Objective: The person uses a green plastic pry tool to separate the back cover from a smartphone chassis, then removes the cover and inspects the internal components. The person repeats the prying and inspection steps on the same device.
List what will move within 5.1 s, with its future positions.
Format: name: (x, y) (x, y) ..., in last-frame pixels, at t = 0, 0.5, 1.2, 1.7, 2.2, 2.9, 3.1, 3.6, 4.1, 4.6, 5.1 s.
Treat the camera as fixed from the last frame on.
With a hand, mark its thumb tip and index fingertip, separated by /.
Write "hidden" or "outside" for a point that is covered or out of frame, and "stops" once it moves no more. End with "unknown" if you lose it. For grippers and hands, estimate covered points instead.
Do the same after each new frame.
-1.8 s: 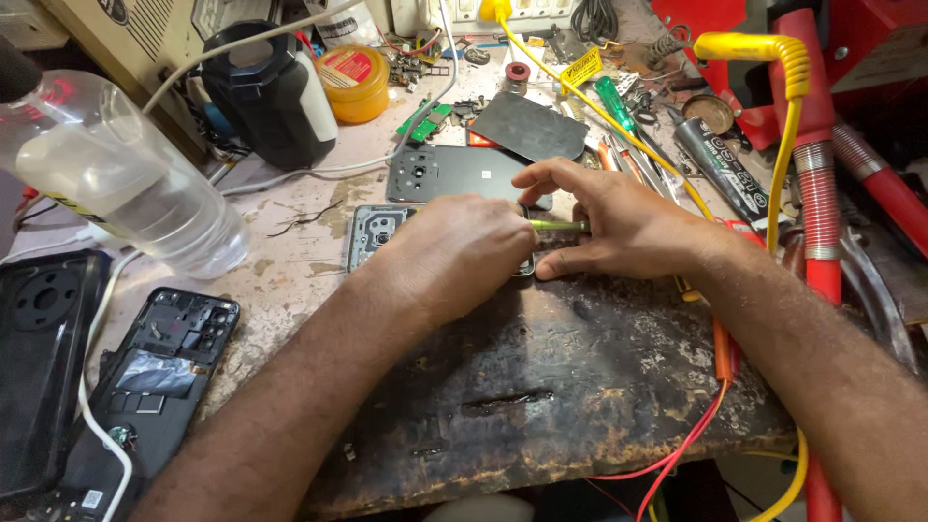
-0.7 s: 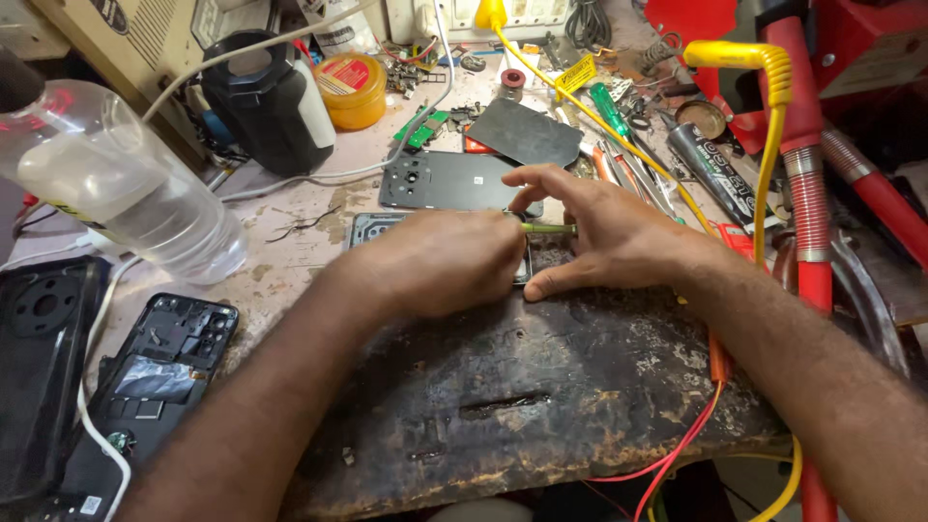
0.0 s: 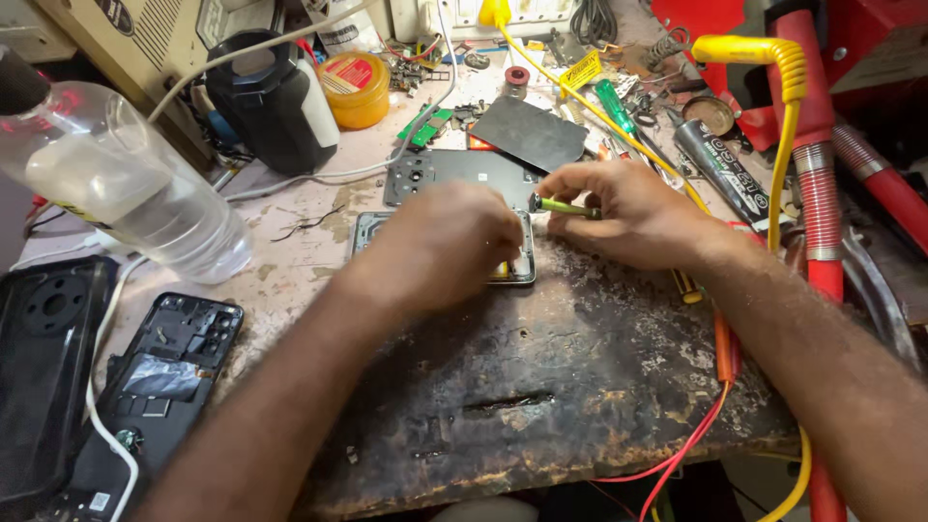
opened smartphone with yellow-edged battery: (442, 249) (408, 246) (392, 248) (389, 246) (448, 262) (449, 257) (449, 208) (437, 291) (451, 300) (458, 294) (483, 289)
green precision screwdriver (pry tool): (570, 209) (565, 214) (563, 218) (558, 221) (544, 227) (525, 229) (539, 207) (554, 157) (562, 163) (549, 170) (542, 175)
left hand: (498, 252)/(507, 255) (507, 266)/(503, 276) (510, 266)/(500, 260) (503, 274)/(488, 269) (483, 178)/(477, 179) (439, 256)/(340, 208) (394, 158)/(330, 138) (463, 218)/(464, 209) (498, 251)/(490, 223) (507, 250)/(484, 226) (511, 356)/(496, 250)
right hand: (543, 226)/(535, 200) (548, 231)/(538, 209) (541, 236)/(529, 210) (539, 244)/(522, 211) (505, 286)/(492, 209) (513, 313)/(499, 204) (499, 288)/(503, 186) (551, 176)/(530, 170) (552, 178)/(593, 95) (540, 183)/(575, 121) (530, 195)/(564, 132)

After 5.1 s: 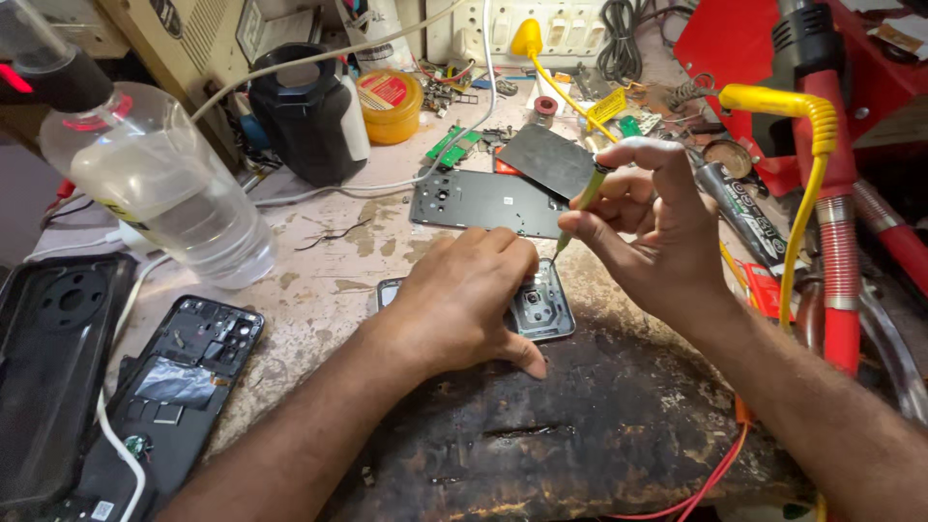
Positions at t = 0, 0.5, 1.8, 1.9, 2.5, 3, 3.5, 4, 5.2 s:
opened smartphone with yellow-edged battery: (515, 307) (506, 299) (493, 278) (493, 280) (492, 281) (493, 278) (489, 281) (488, 283) (478, 281)
green precision screwdriver (pry tool): (583, 200) (582, 207) (572, 206) (570, 208) (559, 205) (557, 202) (574, 209) (577, 227) (564, 230)
left hand: (539, 377)/(529, 270) (526, 364)/(530, 272) (528, 343)/(505, 220) (529, 343)/(506, 219) (524, 344)/(526, 259) (525, 340)/(522, 267) (523, 338)/(519, 265) (523, 338)/(519, 264) (501, 344)/(528, 258)
right hand: (568, 218)/(609, 161) (569, 211)/(607, 150) (566, 236)/(594, 159) (560, 239)/(592, 162) (561, 235)/(571, 168) (554, 251)/(578, 167) (572, 230)/(597, 153) (551, 270)/(597, 175) (559, 274)/(583, 185)

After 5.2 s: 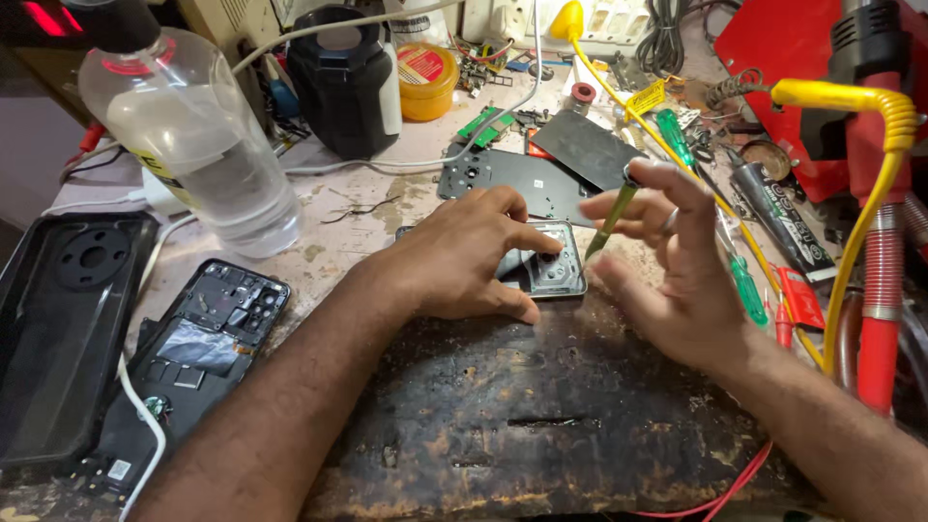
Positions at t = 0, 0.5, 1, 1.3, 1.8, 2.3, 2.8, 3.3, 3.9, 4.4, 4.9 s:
green precision screwdriver (pry tool): (610, 219) (626, 213) (614, 236) (617, 237) (618, 227) (611, 230) (598, 229) (590, 249) (565, 232) (564, 237) (573, 232)
left hand: (531, 330)/(561, 247) (531, 327)/(560, 243) (533, 329)/(548, 218) (532, 325)/(534, 222) (539, 324)/(536, 212) (534, 325)/(532, 206) (545, 330)/(548, 200) (552, 325)/(547, 201) (530, 334)/(544, 275) (526, 329)/(546, 261) (522, 328)/(552, 263)
right hand: (598, 263)/(638, 173) (618, 239)/(667, 160) (585, 274)/(647, 196) (590, 264)/(643, 195) (590, 250)/(643, 177) (586, 260)/(636, 180) (591, 257)/(631, 186) (562, 294)/(618, 203) (555, 253)/(568, 182) (563, 264)/(571, 194) (569, 253)/(587, 180)

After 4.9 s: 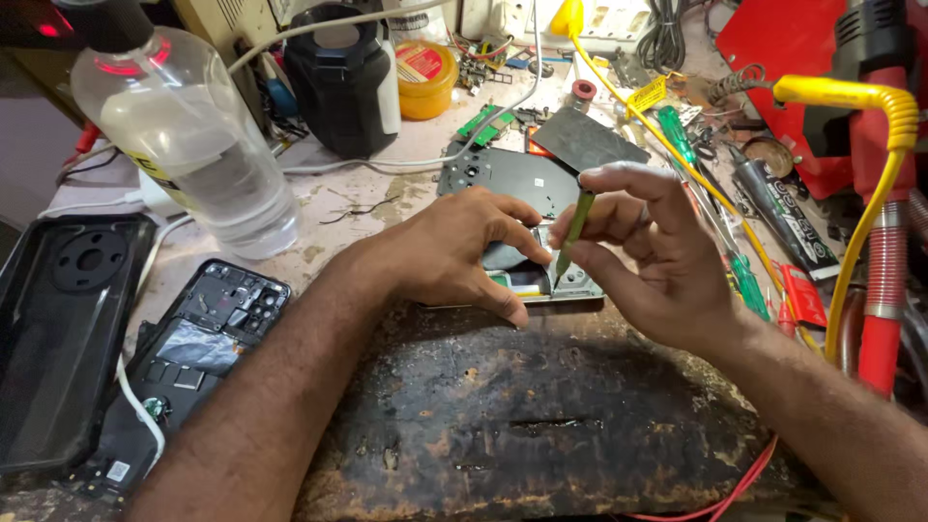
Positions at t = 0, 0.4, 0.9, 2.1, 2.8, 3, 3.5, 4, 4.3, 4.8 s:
green precision screwdriver (pry tool): (573, 232) (604, 189) (596, 205) (589, 200) (594, 187) (585, 194) (570, 202) (572, 195) stops
left hand: (522, 329)/(552, 263) (525, 331)/(551, 262) (520, 326)/(534, 242) (521, 324)/(529, 246) (525, 320)/(530, 248) (523, 322)/(514, 243) (527, 321)/(528, 236) (522, 321)/(531, 244) stops
right hand: (569, 253)/(587, 179) (593, 211)/(640, 135) (576, 239)/(619, 163) (565, 225)/(607, 146) (585, 209)/(627, 133) (578, 220)/(612, 140) (576, 225)/(596, 149) (575, 212)/(591, 137) (570, 216)/(589, 139) (566, 229)/(588, 146)

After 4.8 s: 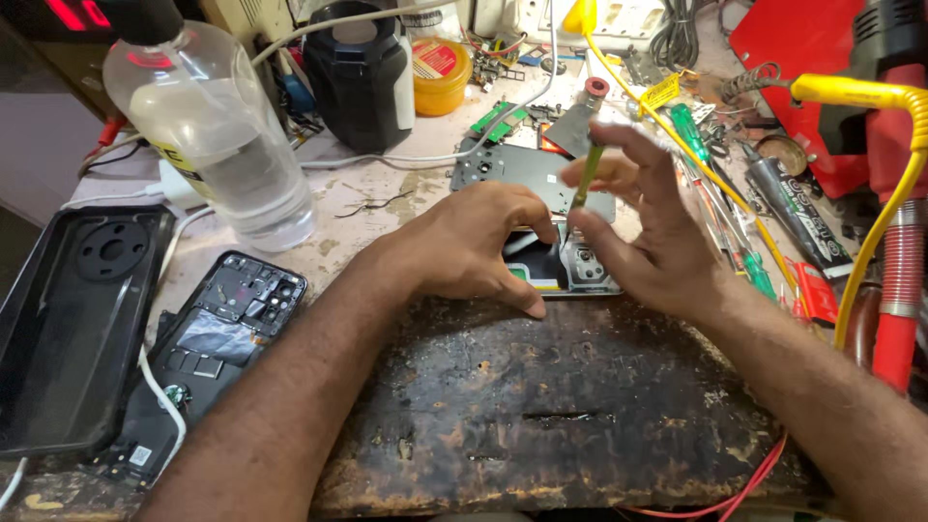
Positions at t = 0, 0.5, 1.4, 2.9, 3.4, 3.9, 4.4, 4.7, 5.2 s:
green precision screwdriver (pry tool): (584, 183) (586, 188) (597, 173) (592, 165) (589, 172) (622, 169) (610, 164) stops
left hand: (533, 316)/(544, 243) (535, 316)/(540, 253) (540, 321)/(548, 251) (543, 321)/(538, 255) (555, 238)/(555, 222) (557, 242)/(563, 231) (558, 238)/(558, 214) stops
right hand: (578, 225)/(603, 141) (579, 235)/(608, 153) (581, 194)/(621, 123) (569, 200)/(612, 108) (568, 210)/(610, 121) (610, 188)/(651, 109) (608, 192)/(631, 114) (595, 192)/(640, 104) (598, 190)/(635, 108)

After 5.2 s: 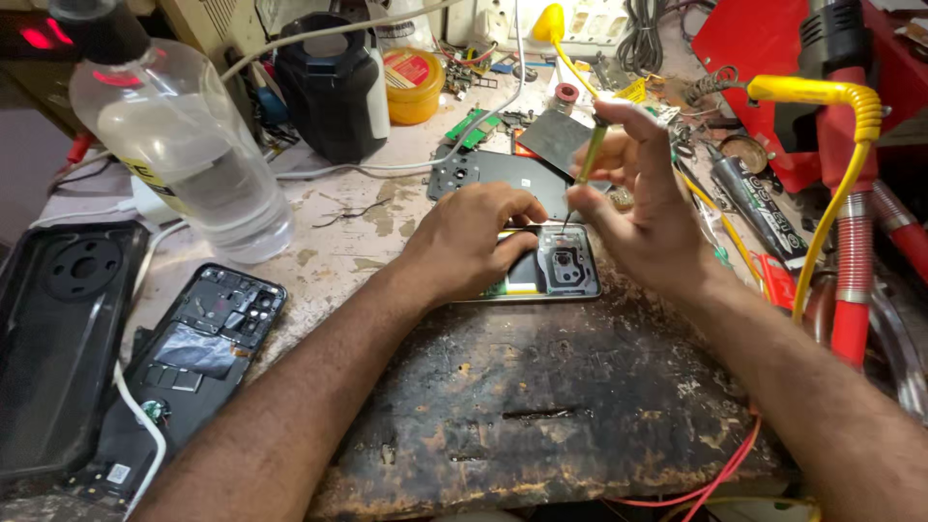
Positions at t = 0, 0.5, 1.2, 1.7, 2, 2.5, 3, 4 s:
green precision screwdriver (pry tool): (586, 165) (582, 164) (597, 177) (585, 188) stops
right hand: (572, 193)/(602, 113) (564, 203)/(602, 112) (581, 212)/(616, 127) (591, 204)/(611, 135) (589, 203)/(603, 128) (591, 200)/(600, 130) (589, 197)/(599, 126) (580, 204)/(587, 127)

